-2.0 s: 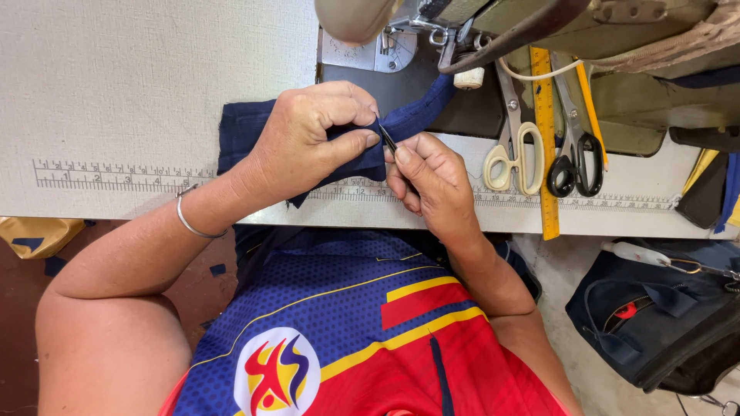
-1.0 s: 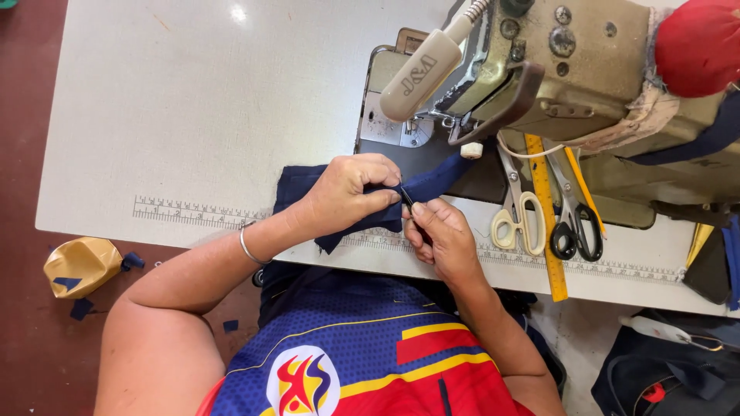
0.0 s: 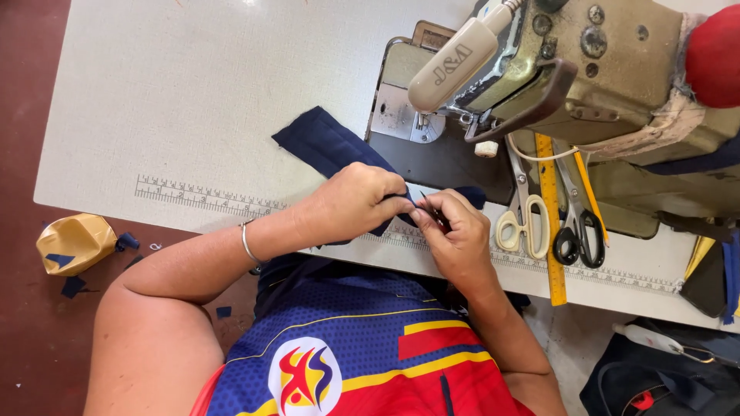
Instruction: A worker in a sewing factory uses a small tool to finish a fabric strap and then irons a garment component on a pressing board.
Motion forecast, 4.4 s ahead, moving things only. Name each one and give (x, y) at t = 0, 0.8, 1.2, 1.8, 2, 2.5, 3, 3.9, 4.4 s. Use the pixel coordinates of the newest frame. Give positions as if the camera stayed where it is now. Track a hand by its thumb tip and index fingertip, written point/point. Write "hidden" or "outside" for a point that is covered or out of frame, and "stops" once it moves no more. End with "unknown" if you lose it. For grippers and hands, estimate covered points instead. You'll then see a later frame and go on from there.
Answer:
thread snips: (432, 211) (422, 216) (418, 207) (417, 207) (417, 207) (415, 198) (435, 206) (447, 214) (459, 190)
wide navy fabric strip: (341, 156) (358, 207) (372, 200) (374, 201) (373, 203) (373, 208) (324, 187) (346, 212) (363, 211)
narrow navy strap with white lining: (465, 196) (459, 184) (445, 159) (444, 161) (443, 160) (443, 157) (457, 167) (462, 173) (441, 182)
left hand: (406, 200)/(402, 201) (400, 180)/(407, 180) (396, 169)/(407, 172) (396, 170)/(405, 177) (398, 171)/(406, 177) (401, 176)/(409, 184) (401, 201)/(404, 201) (410, 208)/(406, 207) (404, 188)/(401, 184)
right hand: (414, 207)/(416, 209) (433, 204)/(404, 198) (433, 197)/(411, 189) (431, 200)/(410, 194) (432, 200)/(410, 194) (430, 196)/(414, 188) (415, 205)/(411, 202) (430, 208)/(427, 213) (456, 197)/(458, 170)

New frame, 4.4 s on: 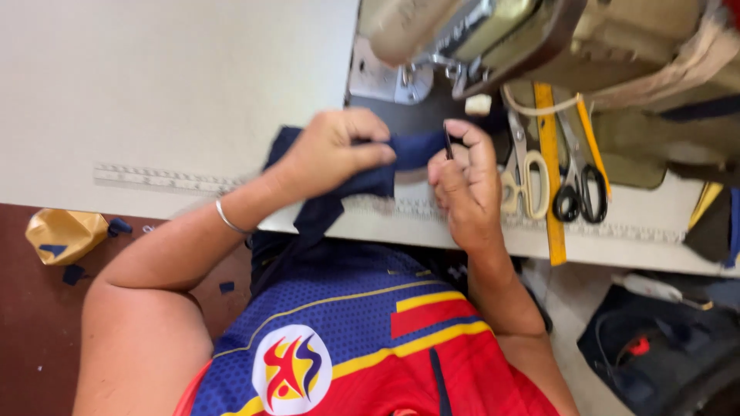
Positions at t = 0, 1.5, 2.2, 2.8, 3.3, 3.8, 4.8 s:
thread snips: (450, 153) (408, 171) (409, 171) (404, 167) (456, 194) (426, 180) (404, 170)
wide navy fabric strip: (347, 183) (357, 185) (358, 185) (354, 187) (330, 178) (320, 135) (344, 182)
narrow navy strap with white lining: (430, 144) (446, 135) (448, 135) (439, 138) (452, 149) (469, 156) (459, 167)
left hand: (390, 154)/(387, 149) (391, 149)/(396, 150) (391, 150)/(396, 151) (395, 158)/(392, 154) (394, 161)/(392, 156) (389, 171)/(382, 170) (376, 149)/(378, 153)
right hand: (447, 160)/(448, 129) (418, 172)/(396, 178) (418, 174)/(397, 180) (414, 169)/(398, 179) (433, 192)/(422, 181) (403, 174)/(408, 175) (398, 180)/(390, 180)

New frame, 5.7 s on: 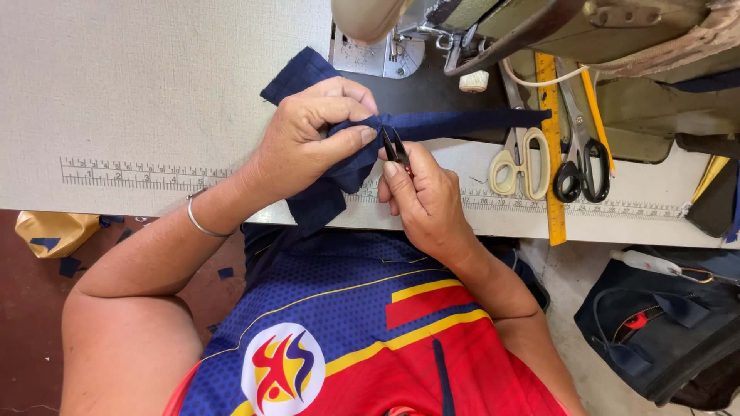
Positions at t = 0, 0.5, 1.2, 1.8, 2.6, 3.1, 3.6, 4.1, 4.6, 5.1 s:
thread snips: (395, 151) (396, 151) (399, 154) (393, 146) (429, 164) (450, 160) (436, 172) (401, 162) stops
wide navy fabric strip: (341, 168) (343, 170) (334, 156) (336, 156) (320, 106) (346, 111) (350, 159) (342, 164) stops
narrow navy strap with white lining: (462, 120) (456, 106) (454, 102) (465, 104) (463, 139) (481, 138) (466, 145) stops
left hand: (372, 130)/(375, 139) (373, 131)/(380, 134) (376, 139)/(388, 139) (380, 144)/(386, 141) (381, 157)/(381, 149) (363, 152)/(352, 147) (373, 126)/(375, 140) (374, 127)/(387, 140) stops
right hand: (389, 165)/(378, 158) (393, 162)/(379, 158) (407, 155)/(384, 174) (402, 150)/(384, 173) (400, 152)/(404, 156) (428, 149)/(431, 159) (433, 182)/(403, 161) (412, 157)/(382, 155) stops

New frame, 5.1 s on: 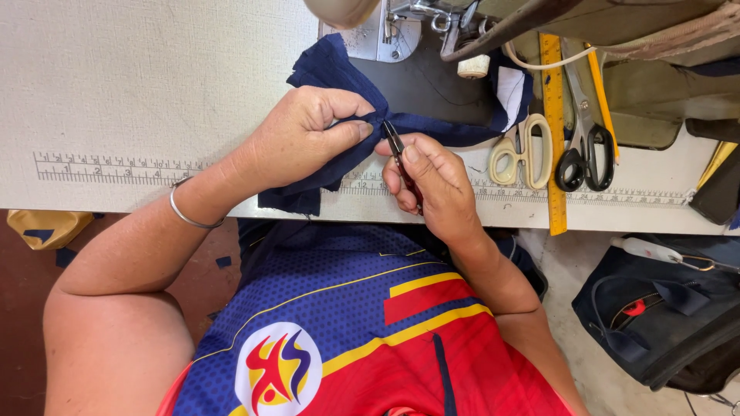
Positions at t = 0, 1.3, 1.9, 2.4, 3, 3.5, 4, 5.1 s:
thread snips: (398, 154) hidden (439, 146) (453, 129) (393, 146) (391, 141) hidden hidden
narrow navy strap with white lining: (465, 134) (465, 138) (487, 121) (483, 95) (474, 109) (474, 111) stops
left hand: (370, 120)/(384, 133) (364, 119)/(373, 134) (346, 135)/(344, 141) (367, 120)/(341, 135) (366, 118)/(373, 134) (366, 121)/(379, 133) (357, 121)/(366, 137) (360, 107)/(354, 118)
right hand: (408, 149)/(378, 147) (408, 161)/(389, 158) (422, 137)/(422, 145) (430, 129)/(445, 88) (404, 146)/(377, 151) (401, 140)/(379, 149) (411, 160)/(408, 129) (422, 161)/(396, 147)

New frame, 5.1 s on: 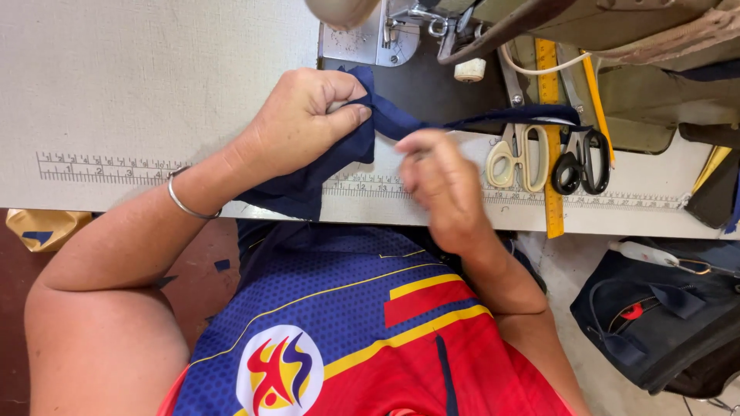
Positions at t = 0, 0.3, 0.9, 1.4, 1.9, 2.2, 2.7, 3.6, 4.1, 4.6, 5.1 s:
thread snips: hidden (387, 135) (387, 134) (389, 137) (395, 146) (399, 151) (452, 87) hidden hidden hidden hidden
wide navy fabric strip: (333, 156) (335, 160) (333, 165) (333, 166) (330, 162) (328, 173) (245, 104) (295, 143) (265, 73) stops
narrow navy strap with white lining: (476, 119) (478, 137) (476, 139) (476, 139) (477, 143) (473, 142) (496, 133) (463, 144) stops
left hand: (363, 110)/(357, 121) (366, 117)/(362, 131) (366, 117)/(376, 127) (366, 121)/(380, 126) (357, 119)/(365, 130) (361, 132)/(368, 142) (287, 27)/(281, 25) (341, 120)/(372, 110) (181, 71)/(193, 39) (401, 181)/(386, 101) (384, 193)/(384, 106)
right hand: (424, 162)/(398, 149) (398, 144)/(376, 155) (399, 136)/(377, 149) (401, 139)/(379, 150) (396, 170)/(403, 138) (383, 148)/(385, 151) (444, 89)/(453, 79) (370, 124)/(367, 58) (428, 86)/(467, 74) (410, 76)/(412, 77) (441, 57)/(469, 30)

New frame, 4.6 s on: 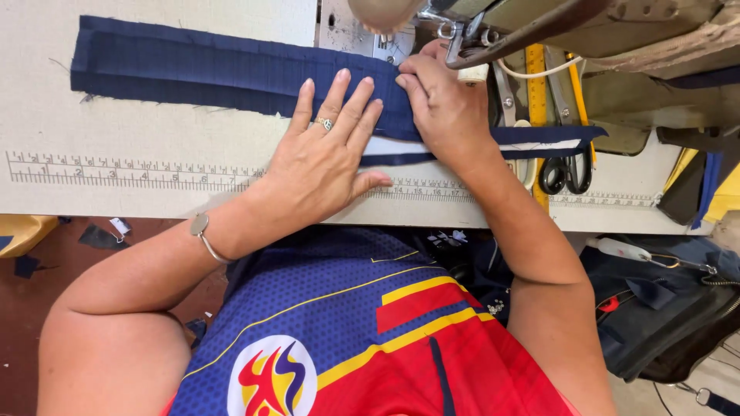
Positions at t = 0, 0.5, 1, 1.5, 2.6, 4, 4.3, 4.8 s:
wide navy fabric strip: (254, 76) (257, 74) (2, 86) outside (45, 95) (143, 72) (155, 71) (166, 67)
narrow navy strap with white lining: (486, 143) (486, 143) (342, 131) (443, 143) stops
left hand: (394, 181)/(379, 101) (377, 193)/(377, 105) (222, 160)/(168, 59) (168, 157)/(54, 80) unknown
right hand: (402, 76)/(404, 77) (433, 57)/(460, 31) (371, 121)/(365, 109) (165, 140)/(107, 101) (184, 140)/(153, 75) (267, 46)/(270, 42) outside outside/(301, 6)

